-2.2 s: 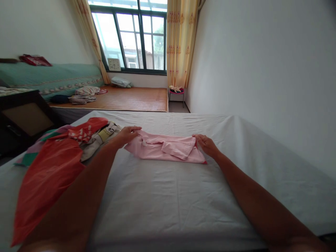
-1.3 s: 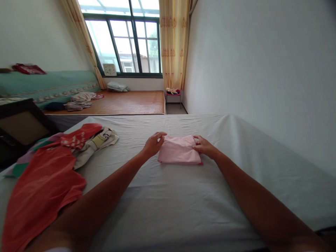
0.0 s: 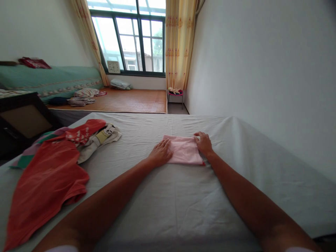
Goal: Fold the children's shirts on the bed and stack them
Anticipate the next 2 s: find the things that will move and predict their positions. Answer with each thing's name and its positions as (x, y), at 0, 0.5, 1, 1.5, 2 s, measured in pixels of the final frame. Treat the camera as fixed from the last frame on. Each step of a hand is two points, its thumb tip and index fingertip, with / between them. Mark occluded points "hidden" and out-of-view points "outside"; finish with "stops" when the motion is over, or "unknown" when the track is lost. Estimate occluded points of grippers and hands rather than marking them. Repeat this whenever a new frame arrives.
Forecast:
right hand: (194, 136)/(192, 134) (176, 151)/(176, 142) (189, 143)/(191, 138) (189, 143)/(193, 138) (192, 143)/(196, 134)

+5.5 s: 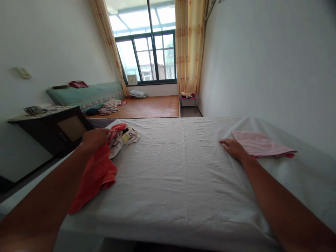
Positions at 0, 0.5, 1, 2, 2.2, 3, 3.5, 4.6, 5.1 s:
orange-red BISON T-shirt: (99, 167) (170, 147) (175, 146) (170, 153) (171, 151) (176, 156) (179, 160) (180, 154) (181, 155)
left hand: (115, 130)/(109, 133) (172, 116)/(175, 113) (163, 149)/(165, 150) (143, 135)/(145, 132) (153, 140)/(157, 139) (158, 162)/(163, 165) (142, 142)/(140, 142) (156, 136)/(158, 128) (154, 151)/(158, 147)
right hand: (223, 144)/(219, 142) (221, 143)/(217, 141) (218, 139)/(216, 136) (210, 146)/(209, 145) (207, 153)/(211, 158) (211, 145)/(209, 141) (221, 145)/(222, 150) (211, 132)/(209, 124) (221, 151)/(219, 148)

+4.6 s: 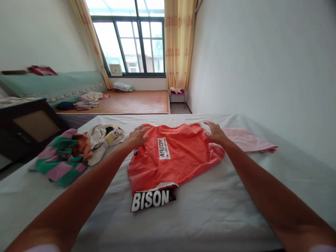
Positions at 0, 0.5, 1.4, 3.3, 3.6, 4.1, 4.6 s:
left hand: (147, 137)/(148, 128) (145, 154)/(149, 149) (131, 152)/(136, 146) unknown
right hand: (205, 131)/(203, 123) (216, 151)/(212, 147) (208, 141)/(206, 140) (217, 151)/(211, 151) (219, 153)/(213, 153) (221, 160)/(216, 159) (218, 157)/(214, 158)

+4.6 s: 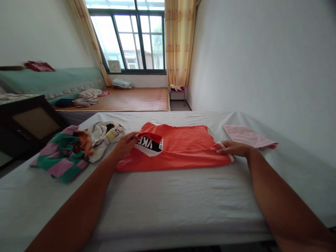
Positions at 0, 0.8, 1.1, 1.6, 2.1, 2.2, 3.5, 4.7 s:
orange-red BISON T-shirt: (177, 148) (175, 148) (170, 148) (170, 150) (171, 147) (170, 146) (175, 147) (175, 149)
left hand: (139, 139)/(144, 138) (138, 148)/(144, 144) (137, 144)/(142, 140) (138, 144)/(143, 139) (132, 142)/(138, 139) (137, 143)/(143, 140) (145, 148)/(149, 147) (144, 138)/(145, 133)
right hand: (219, 154)/(215, 154) (215, 143)/(218, 140) (178, 144)/(175, 137) (154, 147)/(154, 139) (159, 153)/(150, 155) (160, 152)/(150, 154) (209, 149)/(206, 143) (209, 125)/(208, 126)

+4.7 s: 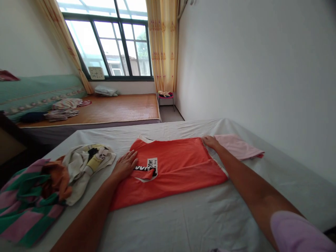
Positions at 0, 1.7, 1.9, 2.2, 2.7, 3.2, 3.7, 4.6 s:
left hand: (136, 160)/(137, 153) (128, 130)/(124, 122) (134, 136)/(134, 139) (146, 136)/(141, 138) (142, 139)/(142, 136) (132, 171)/(138, 173) (122, 166)/(130, 163) (125, 163)/(130, 164)
right hand: (202, 138)/(201, 139) (200, 142)/(200, 143) (201, 142)/(200, 142) (200, 142)/(201, 142) (205, 141)/(204, 139) (209, 154)/(207, 155) (193, 153)/(189, 150) (195, 153)/(192, 148)

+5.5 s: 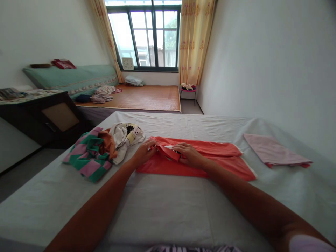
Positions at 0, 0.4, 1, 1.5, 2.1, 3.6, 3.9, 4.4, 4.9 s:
orange-red BISON T-shirt: (194, 157) (197, 155) (194, 157) (193, 157) (191, 158) (164, 156) (167, 155) stops
left hand: (157, 148)/(160, 148) (155, 145)/(156, 153) (169, 155)/(167, 145) (167, 155)/(167, 146) (164, 156)/(165, 148) (148, 145)/(155, 135) (163, 155)/(166, 147) (156, 150)/(157, 144) (155, 149)/(156, 144)
right hand: (179, 158)/(171, 150) (182, 151)/(174, 155) (183, 149)/(184, 142) (234, 150)/(238, 146) (228, 151)/(233, 148) (172, 154)/(169, 148) (164, 162)/(161, 153) (183, 150)/(186, 142) (182, 153)/(184, 152)

